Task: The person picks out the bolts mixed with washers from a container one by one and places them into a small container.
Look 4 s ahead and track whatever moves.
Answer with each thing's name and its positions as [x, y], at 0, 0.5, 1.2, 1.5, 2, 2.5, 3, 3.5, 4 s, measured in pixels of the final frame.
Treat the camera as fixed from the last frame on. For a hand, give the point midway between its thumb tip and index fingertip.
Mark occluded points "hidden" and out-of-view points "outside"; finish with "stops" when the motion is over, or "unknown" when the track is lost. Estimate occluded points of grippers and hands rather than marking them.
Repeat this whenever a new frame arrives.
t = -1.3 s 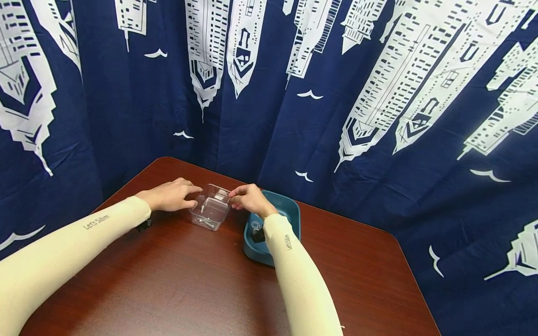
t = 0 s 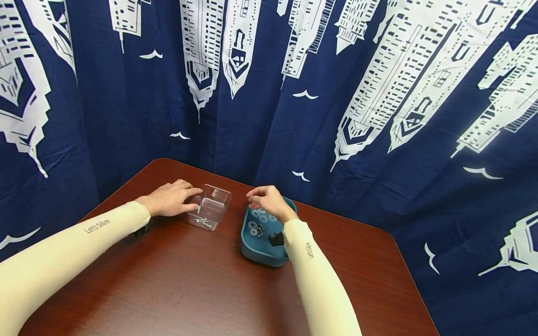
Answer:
left hand: [206, 199] [212, 196] [232, 198] [242, 200] [254, 207] [256, 212] stops
right hand: [254, 198] [263, 201] [270, 204] [273, 206] [275, 207] [274, 210] [270, 214] [267, 220] [265, 223]

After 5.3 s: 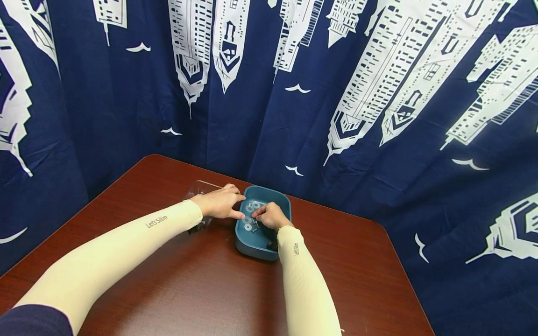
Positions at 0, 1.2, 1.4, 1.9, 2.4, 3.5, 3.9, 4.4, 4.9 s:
small silver bolt: [254, 219] [257, 214] [258, 213] [259, 209] [258, 205] [246, 196] [240, 196] [233, 196] [223, 195]
left hand: [250, 208] [250, 208] [251, 208] [250, 208] [250, 207] [235, 197] [224, 193] [212, 189] [202, 189]
right hand: [261, 219] [263, 212] [264, 211] [266, 208] [265, 204] [252, 194] [246, 191] [236, 191] [228, 190]

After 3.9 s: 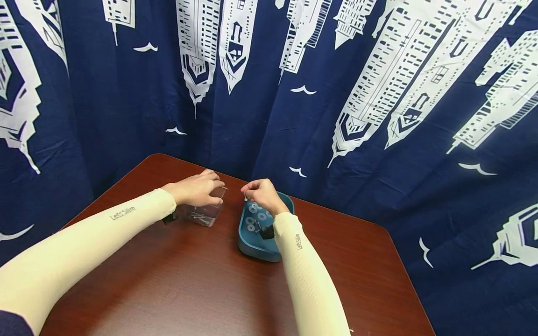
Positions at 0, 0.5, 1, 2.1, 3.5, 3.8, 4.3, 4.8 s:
small silver bolt: [244, 197] [236, 196] [227, 196] [220, 195] hidden hidden hidden hidden
left hand: [228, 193] [216, 189] [206, 189] [198, 193] [200, 193] [200, 194] [202, 193] [217, 193]
right hand: [250, 192] [240, 191] [232, 191] [224, 190] [241, 192] [245, 192] [255, 195] [263, 198]

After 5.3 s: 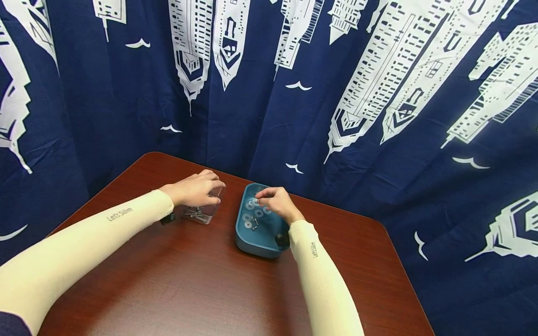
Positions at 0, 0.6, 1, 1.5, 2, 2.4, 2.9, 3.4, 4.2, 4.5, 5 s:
left hand: [228, 193] [247, 199] [253, 204] stops
right hand: [263, 200] [264, 204] [264, 207] [260, 213] [260, 219] [260, 220] [261, 218] [262, 217] [263, 215] stops

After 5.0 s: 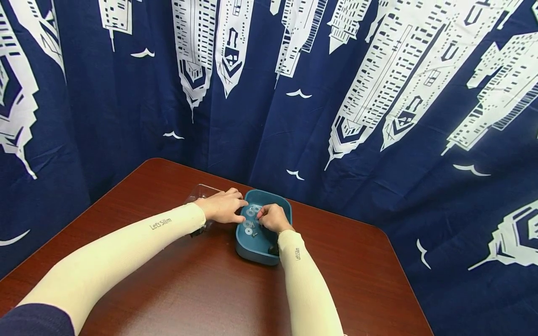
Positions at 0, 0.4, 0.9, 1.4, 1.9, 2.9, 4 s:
small silver bolt: [259, 220] [260, 220] [260, 219] [261, 218] [261, 217] [262, 210] [255, 201]
left hand: [252, 212] [252, 212] [252, 213] [252, 213] [252, 213] [254, 211] [240, 202]
right hand: [265, 220] [265, 221] [266, 221] [267, 220] [266, 219] [268, 212] [260, 202]

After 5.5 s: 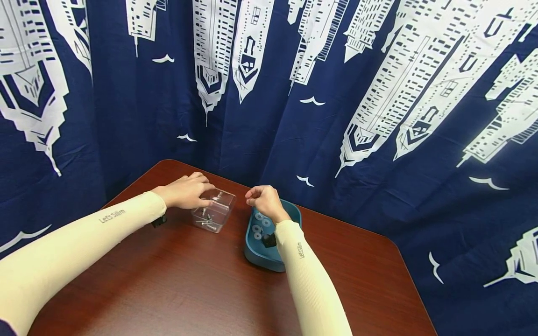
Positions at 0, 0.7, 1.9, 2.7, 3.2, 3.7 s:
small silver bolt: [247, 199] [236, 196] [225, 196] hidden hidden hidden
left hand: [219, 196] [211, 196] [208, 201] [208, 200] [208, 200] [217, 199]
right hand: [253, 201] [243, 199] [231, 198] [237, 199] [246, 200] [254, 202]

